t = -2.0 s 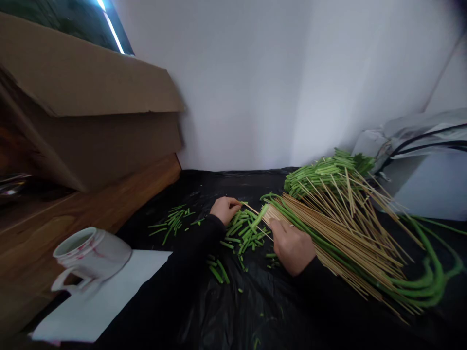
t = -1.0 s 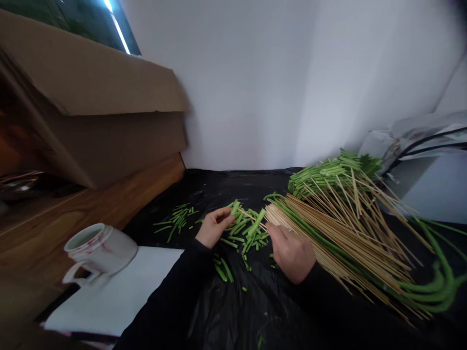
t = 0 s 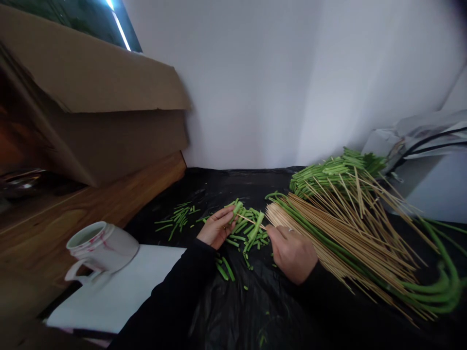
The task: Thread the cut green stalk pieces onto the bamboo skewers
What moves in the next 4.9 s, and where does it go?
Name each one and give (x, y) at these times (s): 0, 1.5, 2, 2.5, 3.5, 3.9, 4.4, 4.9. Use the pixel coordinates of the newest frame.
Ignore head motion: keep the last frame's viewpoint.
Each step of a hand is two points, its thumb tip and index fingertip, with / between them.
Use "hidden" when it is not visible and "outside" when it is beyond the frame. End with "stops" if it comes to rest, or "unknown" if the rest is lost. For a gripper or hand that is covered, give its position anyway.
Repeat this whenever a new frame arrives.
bamboo skewer: (263, 227) (262, 230) (262, 231) (269, 219) (265, 226) stops
cut green stalk piece: (258, 225) (256, 228) (255, 228) (265, 216) (260, 223) stops
cut green stalk piece: (236, 211) (239, 218) (250, 226) (261, 214) (255, 219) (254, 221) stops
cut green stalk piece: hidden hidden hidden (229, 219) (237, 210) stops
left hand: (234, 214)/(234, 207) (241, 218)/(238, 211) (251, 227)/(249, 217) (235, 218)/(234, 217) (238, 216)/(238, 210) stops
right hand: (275, 235)/(267, 229) (273, 239)/(265, 231) (270, 241)/(262, 233) (281, 228)/(274, 222) (276, 233)/(269, 225) (275, 234)/(268, 227) stops

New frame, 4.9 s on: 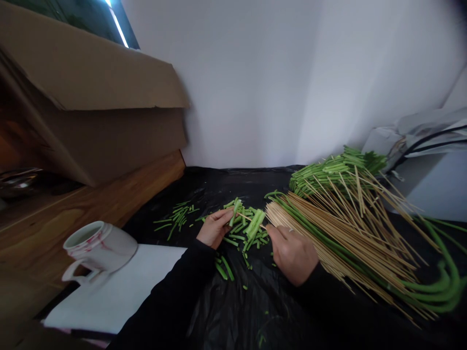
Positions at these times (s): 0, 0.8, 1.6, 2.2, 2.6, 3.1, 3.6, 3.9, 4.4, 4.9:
cut green stalk piece: (235, 212) (238, 217) (252, 215) (254, 214) (254, 215) (253, 214) (247, 218) (248, 219) stops
cut green stalk piece: hidden hidden hidden hidden (227, 215) (234, 207) (234, 212) (234, 212) (233, 217) (235, 220)
left hand: (235, 213)/(236, 209) (238, 217)/(239, 216) (239, 216)/(240, 215) (235, 223)/(234, 219) (235, 222)/(234, 222) (233, 211)/(234, 208) (233, 212)/(234, 210) (233, 212)/(233, 210) (235, 214)/(234, 213) (237, 217)/(237, 216)

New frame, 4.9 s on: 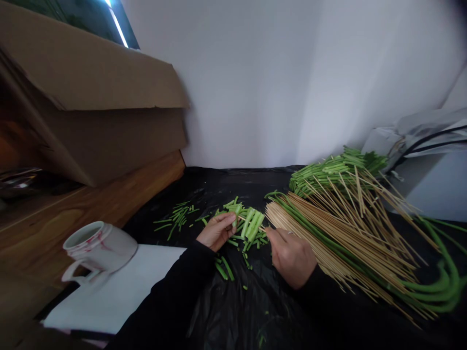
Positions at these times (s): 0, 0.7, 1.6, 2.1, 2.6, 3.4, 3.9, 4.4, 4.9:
bamboo skewer: (263, 229) (269, 218) (270, 219) (268, 221) (262, 226) (261, 229) stops
cut green stalk piece: (257, 227) (264, 216) (264, 217) (262, 219) (256, 224) (256, 227) stops
cut green stalk piece: (252, 225) (259, 213) (259, 214) (258, 216) (252, 221) (251, 224) stops
cut green stalk piece: (247, 223) (255, 212) (256, 213) (253, 215) (248, 220) stops
cut green stalk piece: (235, 220) (251, 210) (251, 211) (249, 213) (243, 218) (242, 220) stops
cut green stalk piece: hidden hidden (226, 216) (224, 205) (232, 213) (232, 214) (233, 219) (236, 215) (236, 219)
left hand: (237, 217)/(237, 216) (233, 212)/(236, 212) (230, 221)/(231, 220) (227, 207)/(227, 201) (232, 210)/(233, 208) (231, 211)/(231, 208) (234, 214)/(232, 213) (236, 214)/(236, 212) (239, 219)/(238, 217)
right hand: (274, 238)/(265, 230) (280, 229)/(272, 222) (281, 229)/(273, 222) (279, 230)/(271, 223) (274, 235)/(266, 228) (274, 238)/(265, 229) (273, 238)/(264, 231) (272, 235)/(265, 230) (273, 239)/(264, 232)

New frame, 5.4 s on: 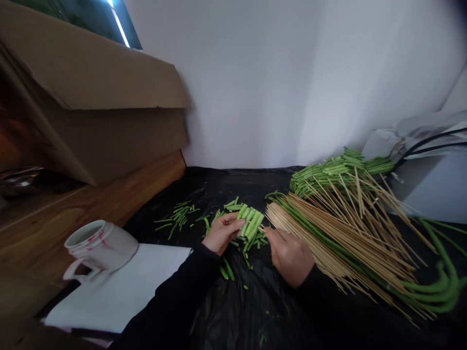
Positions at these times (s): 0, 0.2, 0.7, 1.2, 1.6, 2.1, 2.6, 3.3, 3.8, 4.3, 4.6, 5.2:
bamboo skewer: (262, 228) (262, 228) (261, 232) (262, 232) (262, 232) (262, 231) (263, 230) (274, 220) (273, 220) (267, 225) stops
cut green stalk piece: (256, 226) (253, 223) (255, 230) (258, 229) (257, 230) (257, 229) (259, 228) (270, 218) (268, 218) (263, 222) stops
cut green stalk piece: (252, 223) (248, 220) (250, 228) (253, 227) (252, 228) (252, 226) (254, 225) (265, 215) (263, 215) (257, 220) stops
cut green stalk piece: (247, 221) (245, 217) (239, 217) (242, 222) (247, 226) (247, 224) (249, 223) (260, 212) (258, 213) (253, 217) stops
cut green stalk piece: (244, 217) (241, 213) (235, 216) (239, 215) (238, 216) (243, 219) (245, 220) (256, 209) (255, 210) (249, 214) stops
cut green stalk piece: (240, 214) (237, 210) (232, 215) (235, 212) (233, 215) (233, 213) (241, 218) (253, 207) (251, 208) (244, 212) stops
cut green stalk piece: hidden hidden hidden hidden hidden hidden hidden hidden (227, 214) (225, 204) (227, 205) (230, 207)
left hand: (247, 221)/(246, 217) (244, 219)/(243, 216) (252, 228)/(251, 215) (244, 218)/(245, 220) (249, 222)/(248, 221) (246, 219)/(248, 218) (241, 213)/(246, 213) (242, 219)/(244, 214) (232, 215)/(232, 214) (226, 206)/(231, 202) (228, 207)/(232, 203) (231, 209)/(233, 207)
right hand: (272, 237)/(264, 230) (272, 236)/(265, 230) (268, 239)/(261, 233) (272, 239)/(264, 234) (271, 238)/(263, 234) (270, 239)/(262, 235) (273, 236)/(265, 231) (283, 227)/(276, 223) (281, 228)/(274, 223) (278, 232)/(267, 224) (276, 233)/(267, 226) (274, 233)/(267, 227)

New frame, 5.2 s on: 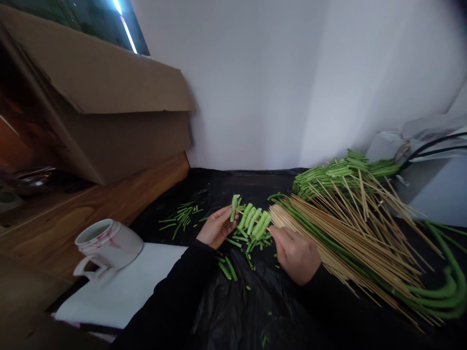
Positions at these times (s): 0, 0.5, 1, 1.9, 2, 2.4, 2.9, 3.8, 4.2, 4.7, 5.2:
bamboo skewer: (269, 228) (268, 229) (268, 231) (267, 232) (267, 232) (267, 231) (261, 226) (291, 189) (384, 171) (385, 178) (389, 177)
cut green stalk piece: (263, 227) (264, 227) (263, 229) (262, 230) (261, 230) (262, 229) (246, 217) (267, 171) (361, 152) hidden hidden
cut green stalk piece: (258, 224) (259, 224) (258, 226) (257, 227) (256, 227) (257, 226) (242, 214) (262, 169) (359, 149) hidden hidden
cut green stalk piece: (254, 221) (254, 222) (254, 224) (252, 225) (251, 225) (251, 224) (237, 211) (258, 166) (356, 146) hidden hidden
cut green stalk piece: (250, 218) (249, 219) (249, 220) (248, 220) (248, 220) (247, 220) (234, 208) (255, 164) (353, 143) hidden hidden
cut green stalk piece: (245, 216) (245, 217) (246, 218) (245, 217) (244, 217) (243, 217) (230, 205) (252, 162) (350, 140) hidden hidden
cut green stalk piece: (233, 208) (235, 210) (238, 214) (240, 215) (240, 215) (240, 213) (226, 204) (249, 161) (346, 138) hidden hidden
left hand: (234, 210)/(236, 208) (235, 212)/(236, 208) (239, 214)/(239, 213) (248, 224)/(243, 214) (249, 224)/(245, 217) (244, 218)/(245, 218) (236, 212)/(233, 206) (219, 205)/(222, 200) (223, 206)/(227, 201) stops
right hand: (277, 235)/(269, 228) (277, 236)/(269, 231) (278, 237)/(269, 232) (276, 238)/(267, 235) (276, 238)/(267, 235) (276, 238)/(266, 234) (274, 236)/(266, 232) (322, 213)/(312, 208) (408, 198)/(400, 195) (407, 207)/(400, 208) (426, 217)/(423, 204)

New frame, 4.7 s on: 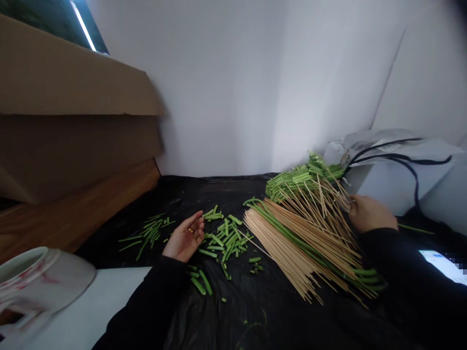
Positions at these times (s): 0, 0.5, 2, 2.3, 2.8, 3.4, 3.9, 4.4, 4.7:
bamboo skewer: hidden hidden hidden hidden (291, 203) (279, 204) (238, 212) (225, 212) (225, 224)
left hand: (196, 219)/(201, 213) (197, 219)/(202, 213) (220, 239)/(223, 239) (220, 236)/(223, 238) (204, 225)/(207, 221) (205, 216)/(209, 212) (215, 214)/(218, 208) (222, 226)/(231, 220) (217, 238)/(227, 230)
right hand: (351, 205)/(347, 206) (363, 212)/(361, 202) (258, 242)/(259, 243) (278, 224)/(279, 228) (292, 212)/(293, 212) (287, 207)/(286, 210) (241, 218)/(244, 216) (226, 226)/(229, 220) (228, 234)/(234, 235)

